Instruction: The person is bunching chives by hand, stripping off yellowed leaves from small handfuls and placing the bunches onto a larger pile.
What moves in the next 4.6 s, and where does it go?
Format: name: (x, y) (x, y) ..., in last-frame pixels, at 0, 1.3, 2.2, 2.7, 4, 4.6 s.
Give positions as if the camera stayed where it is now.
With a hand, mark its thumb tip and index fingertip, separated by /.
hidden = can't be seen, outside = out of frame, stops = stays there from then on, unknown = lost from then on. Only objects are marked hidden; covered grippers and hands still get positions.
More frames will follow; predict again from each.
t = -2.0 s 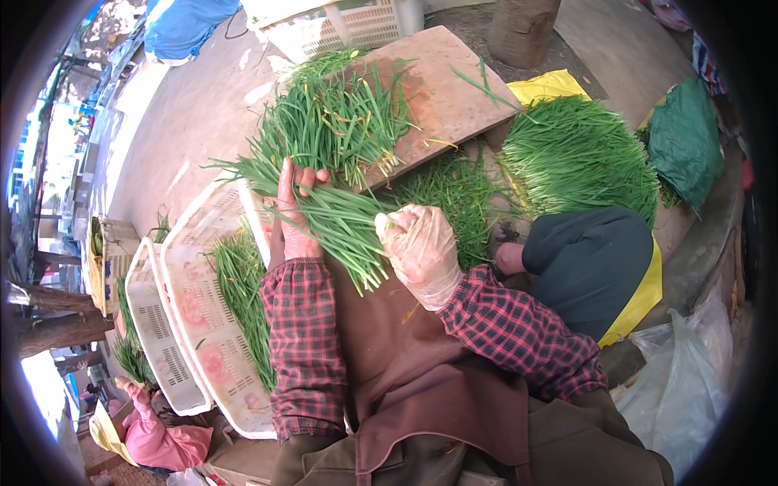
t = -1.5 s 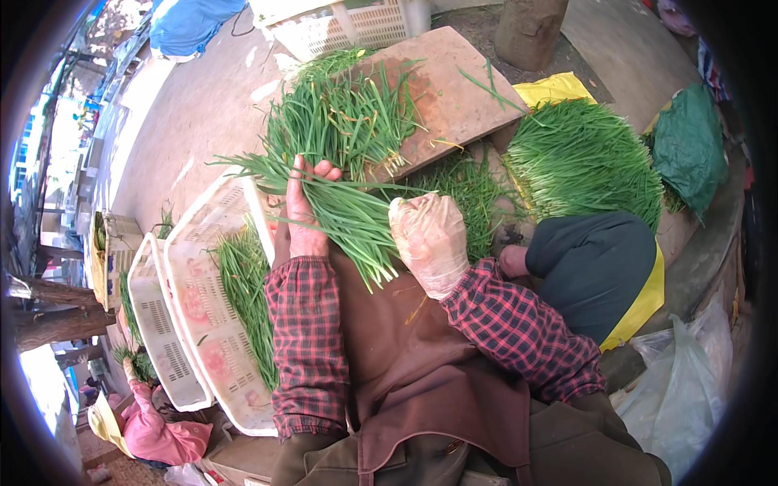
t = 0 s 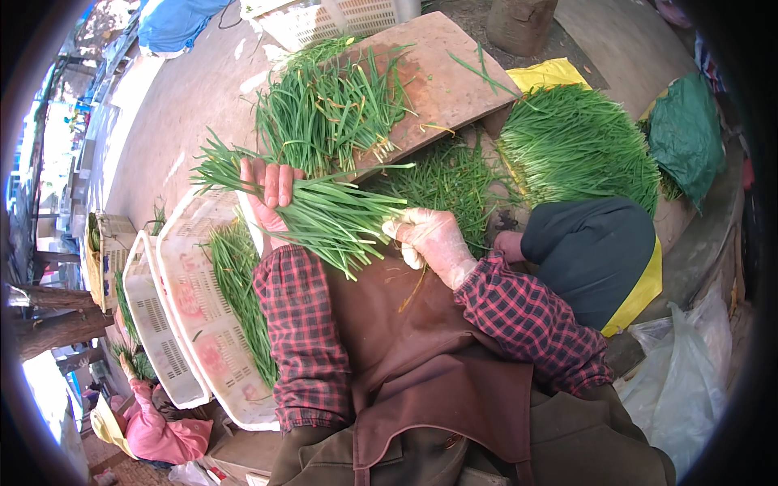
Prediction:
bunch of green chives: (310, 207) (308, 213) (305, 218) (324, 203) (443, 182) (487, 165)
left hand: (243, 163)/(260, 183) (238, 169)/(254, 190) (239, 171)/(252, 191) (289, 143)/(296, 159) (411, 259)/(411, 260) (379, 250)/(373, 249)
right hand: (391, 230)/(386, 226) (392, 231)/(396, 196) (442, 222)/(440, 222) (393, 222)/(399, 160) (439, 165)/(419, 163) (496, 134)/(468, 130)

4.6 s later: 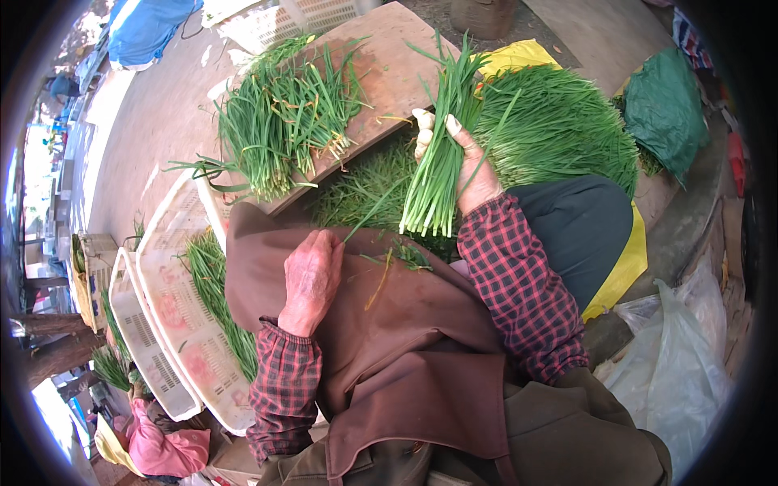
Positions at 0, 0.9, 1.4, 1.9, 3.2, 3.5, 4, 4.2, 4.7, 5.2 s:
bunch of green chives: (444, 152) (442, 154) (404, 166) (406, 166) (252, 167) (243, 178) (240, 187) (248, 176) (246, 184) (246, 186)
left hand: (340, 248)/(334, 248) (329, 240)/(323, 225) (376, 222)/(374, 219) (380, 251)/(378, 246) (285, 206)/(287, 185) (272, 206)/(269, 191) (276, 211)/(268, 191) (286, 199)/(280, 177) (284, 204)/(279, 184) (281, 207)/(276, 187)
right hand: (450, 119)/(421, 118) (444, 127)/(418, 127) (392, 157)/(373, 159) (397, 159)/(376, 158) (412, 217)/(415, 233) (378, 215)/(379, 217) (399, 212)/(395, 214) (410, 221)/(411, 223) (403, 218)/(405, 219) (378, 219)/(376, 226)

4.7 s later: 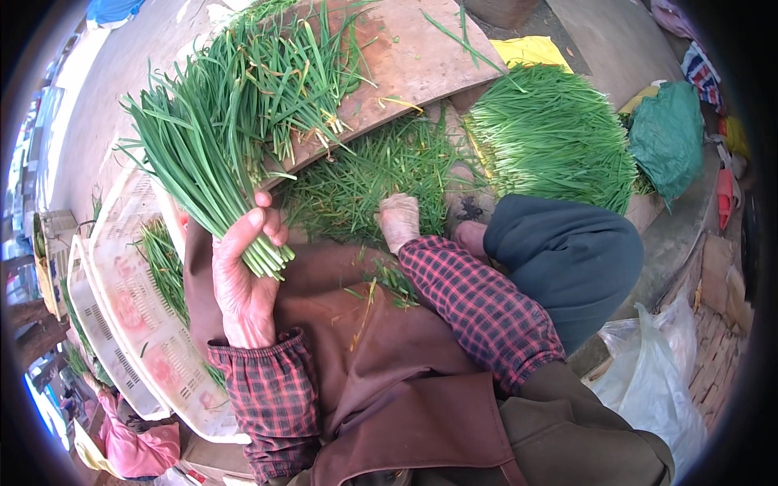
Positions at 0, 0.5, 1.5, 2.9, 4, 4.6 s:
bunch of green chives: (204, 186) (204, 187) (205, 179) (216, 231) (262, 260) (240, 268)
left hand: (257, 216)/(249, 183) (252, 219)/(246, 186) (258, 217)/(252, 190) (293, 278)/(278, 252) (320, 310)/(316, 290) (301, 303)/(290, 283)
right hand: (387, 211)/(389, 212) (358, 211)/(356, 218) (370, 218)/(368, 226) (441, 262)/(426, 276) (394, 286)/(390, 269) (368, 308)/(363, 300)

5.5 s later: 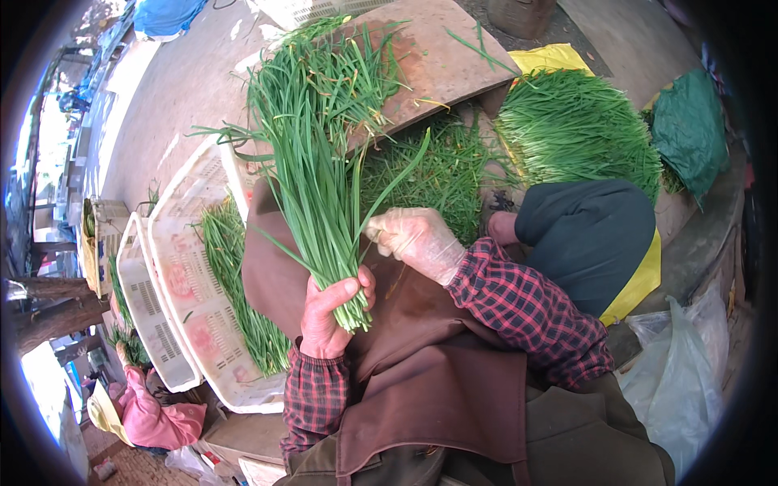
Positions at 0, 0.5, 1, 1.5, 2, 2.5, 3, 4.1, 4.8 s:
bunch of green chives: (320, 225) (316, 240) (324, 247) (326, 250) (334, 255) (343, 253) (344, 248) (294, 240) (335, 288)
left hand: (352, 281)/(359, 271) (349, 313)/(353, 290) (349, 321)/(353, 298) (347, 315)/(350, 298) (345, 309)/(357, 290) (355, 309)/(367, 291) (357, 304)/(367, 287) (329, 275)/(331, 261) (338, 360)/(347, 343)
right hand: (375, 237)/(369, 224) (411, 216)/(403, 218) (420, 195)/(393, 207) (419, 200)/(405, 203) (478, 157)/(468, 159) (389, 207)/(386, 213) (384, 214)/(383, 222) (527, 162)/(520, 155) (451, 174)/(440, 164)

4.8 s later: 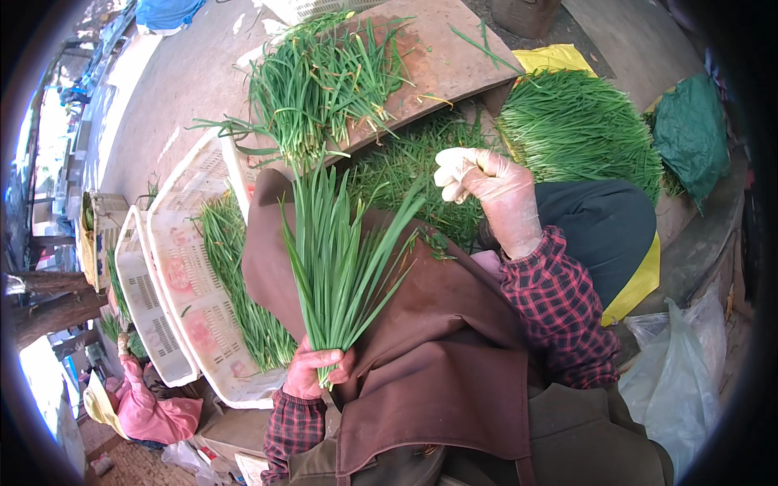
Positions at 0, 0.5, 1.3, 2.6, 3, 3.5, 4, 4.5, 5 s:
bunch of green chives: (334, 282) (350, 290) (365, 295) (353, 249) (370, 248) (364, 250) (360, 254) (366, 275) (368, 275)
left hand: (336, 355)/(346, 338) (349, 366)/(353, 351) (358, 367)/(355, 360) (297, 306)/(294, 275) (300, 307)/(300, 271) (311, 301)/(308, 269) (314, 306)/(317, 267) (320, 305)/(339, 259) (312, 306)/(329, 270)
right hand: (453, 169)/(441, 159) (388, 239)/(404, 227) (460, 146)/(455, 139) (394, 260)/(417, 222) (438, 182)/(433, 187) (383, 256)/(386, 247) (369, 267)/(370, 251) (366, 246)/(378, 244) (371, 200)/(376, 197)

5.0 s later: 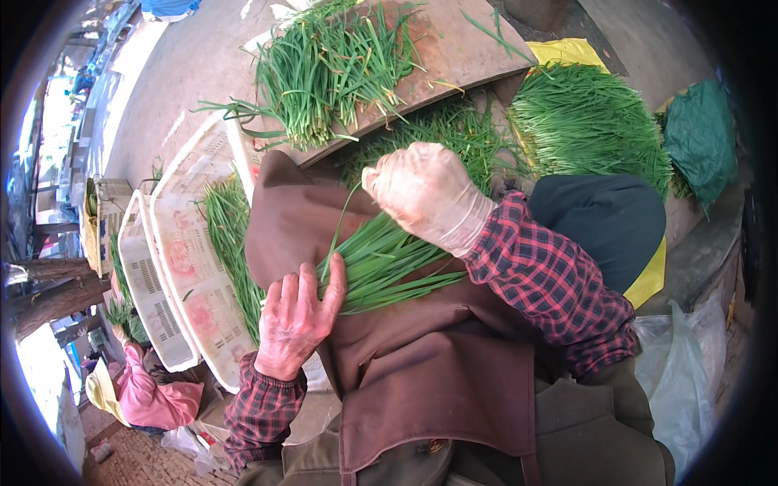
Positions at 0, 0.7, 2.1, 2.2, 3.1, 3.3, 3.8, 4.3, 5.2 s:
bunch of green chives: (374, 261) (360, 267) (350, 266) (356, 263) (360, 267) (358, 275) (352, 264) (365, 265) (348, 265)
left hand: (316, 291)/(334, 254) (302, 306)/(311, 272) (306, 306)/(309, 277) (304, 307)/(304, 278) (307, 313)/(309, 285) (309, 312)/(311, 284) (304, 309)/(306, 282) (310, 313)/(309, 287) (295, 311)/(286, 288)
right hand: (380, 183)/(385, 181) (387, 233)/(378, 205) (377, 231)/(379, 216) (406, 192)/(401, 185) (390, 195)/(381, 176) (363, 227)/(370, 217) (389, 258)/(400, 230) (393, 189)/(384, 168) (429, 145)/(424, 136)

